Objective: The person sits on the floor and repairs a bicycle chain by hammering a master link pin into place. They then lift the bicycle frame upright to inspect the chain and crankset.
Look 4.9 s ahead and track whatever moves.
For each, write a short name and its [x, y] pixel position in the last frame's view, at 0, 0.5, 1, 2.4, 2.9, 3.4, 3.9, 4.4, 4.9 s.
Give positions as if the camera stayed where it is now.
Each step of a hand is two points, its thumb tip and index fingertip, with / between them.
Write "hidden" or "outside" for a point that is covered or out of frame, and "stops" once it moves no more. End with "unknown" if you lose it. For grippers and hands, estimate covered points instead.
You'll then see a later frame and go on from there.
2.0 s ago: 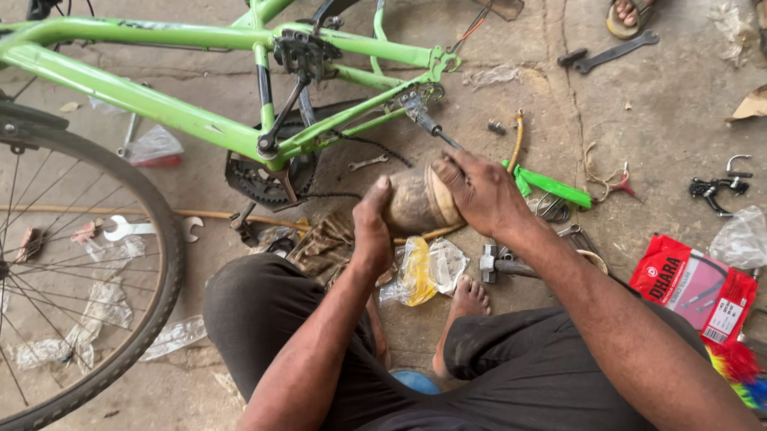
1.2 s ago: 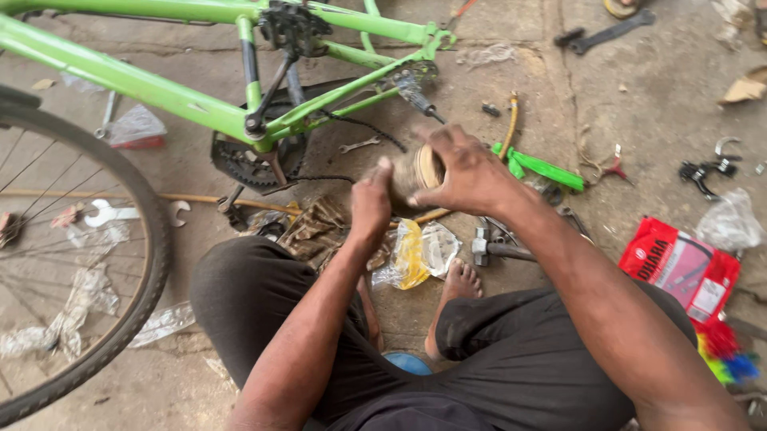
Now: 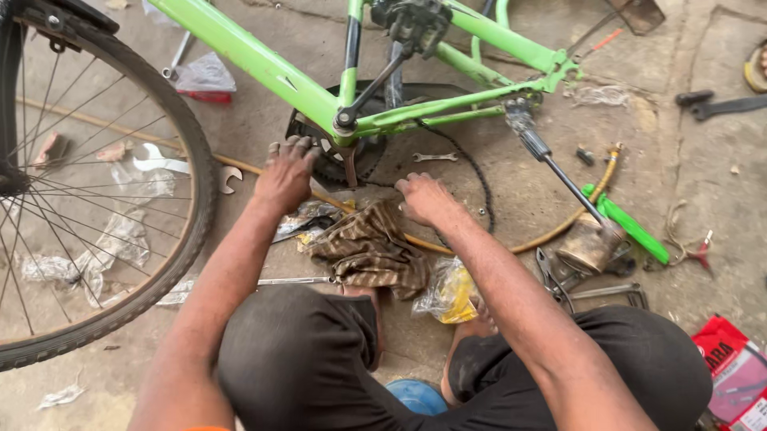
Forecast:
black bicycle chain: [473, 180] [460, 159] [460, 150] [463, 153] [467, 149] [470, 151] [464, 146] [474, 161] [459, 223]
left hand: [300, 173]/[317, 147] [308, 173]/[317, 152] [317, 179]/[332, 170] [324, 165]/[318, 166] [302, 149]/[295, 134] [326, 168]/[330, 165] [332, 182]/[340, 169] [283, 170]/[285, 163] [296, 176]/[295, 167]
right hand: [405, 207]/[402, 189] [402, 191]/[397, 184] [391, 184]/[389, 168] [382, 187]/[379, 171] [386, 188]/[380, 173] [382, 185]/[385, 169] [406, 180]/[390, 171] [423, 187]/[416, 174] [486, 243]/[495, 233]

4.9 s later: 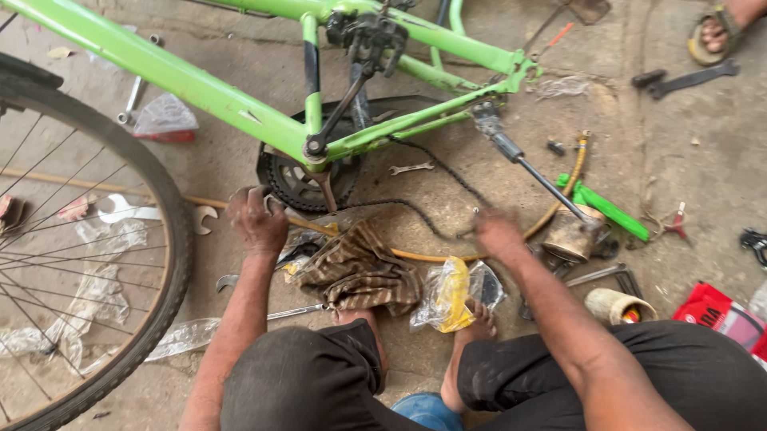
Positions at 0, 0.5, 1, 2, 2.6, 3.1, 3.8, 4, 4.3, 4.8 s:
green bicycle: [312, 72] [312, 72] [313, 94] [330, 98] [348, 62] [366, 93] [369, 109] [365, 110] [372, 107] [394, 39]
black bicycle chain: [437, 221] [507, 253] [474, 183] stops
left hand: [269, 200]/[265, 192] [271, 219]/[263, 204] [212, 109]/[220, 132] [193, 89]/[222, 91] [165, 54]/[202, 49] [211, 124]/[241, 119] [206, 117]/[230, 110] [187, 99]/[208, 87] [175, 82]/[204, 61] [214, 29]/[238, 11]
right hand: [469, 237]/[476, 226] [463, 211]/[462, 193] [426, 167]/[429, 147] [442, 157]/[442, 154] [520, 142]/[521, 134] [528, 156]/[537, 156] [518, 181]/[523, 167] [535, 175]/[534, 161] [532, 173]/[536, 161] [564, 120]/[565, 100]

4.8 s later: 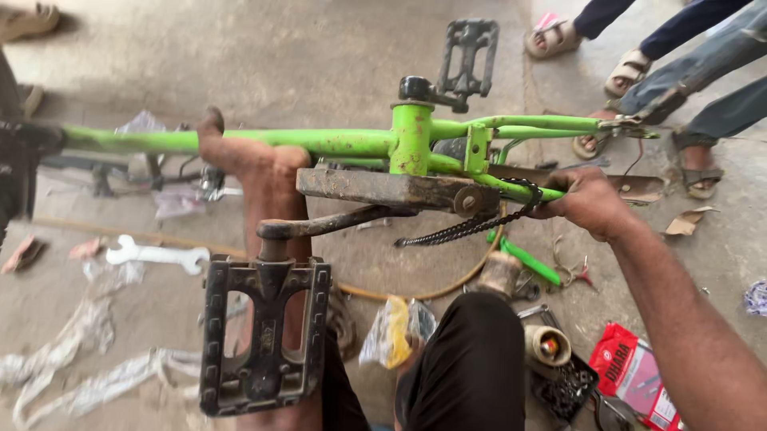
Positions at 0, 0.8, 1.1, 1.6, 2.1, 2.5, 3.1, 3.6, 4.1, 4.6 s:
green bicycle: [395, 146] [452, 67] [460, 40] [429, 51] [411, 84] [409, 93] [424, 88] [429, 84] [429, 109] [464, 102]
left hand: [257, 133]/[276, 121] outside [292, 0]/outside outside outside [300, 151]/[293, 157] [291, 138]/[274, 119] [274, 183]/[254, 179] [166, 264]/[174, 243] [405, 170]/[390, 141]
right hand: [536, 216]/[536, 200] [590, 57]/[620, 33] [613, 92]/[623, 92] [615, 110]/[588, 110] [596, 166]/[586, 163] [589, 94]/[598, 88] [610, 112]/[624, 106] [629, 102]/[635, 96] [624, 101]/[627, 78] [613, 102]/[624, 82]

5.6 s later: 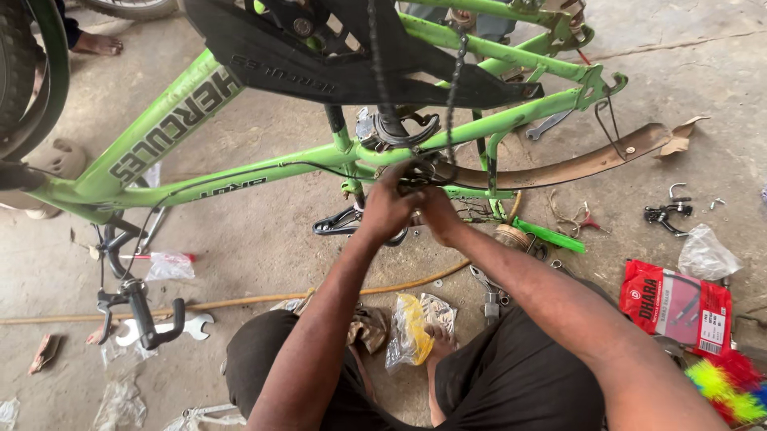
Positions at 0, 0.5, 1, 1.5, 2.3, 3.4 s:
black bicycle chain: [446, 132] [435, 110] [491, 67] [449, 88] [572, 71] [502, 28]
left hand: [420, 196]/[412, 159] [446, 172]/[432, 140] [457, 156]/[449, 137] [489, 149]/[491, 134] [481, 184]/[476, 170] [497, 211]/[498, 189]
right hand: [408, 198]/[397, 196] [468, 148]/[460, 153] [611, 84]/[612, 64] [484, 187]/[486, 158] [657, 71]/[657, 57] [643, 110]/[637, 95]

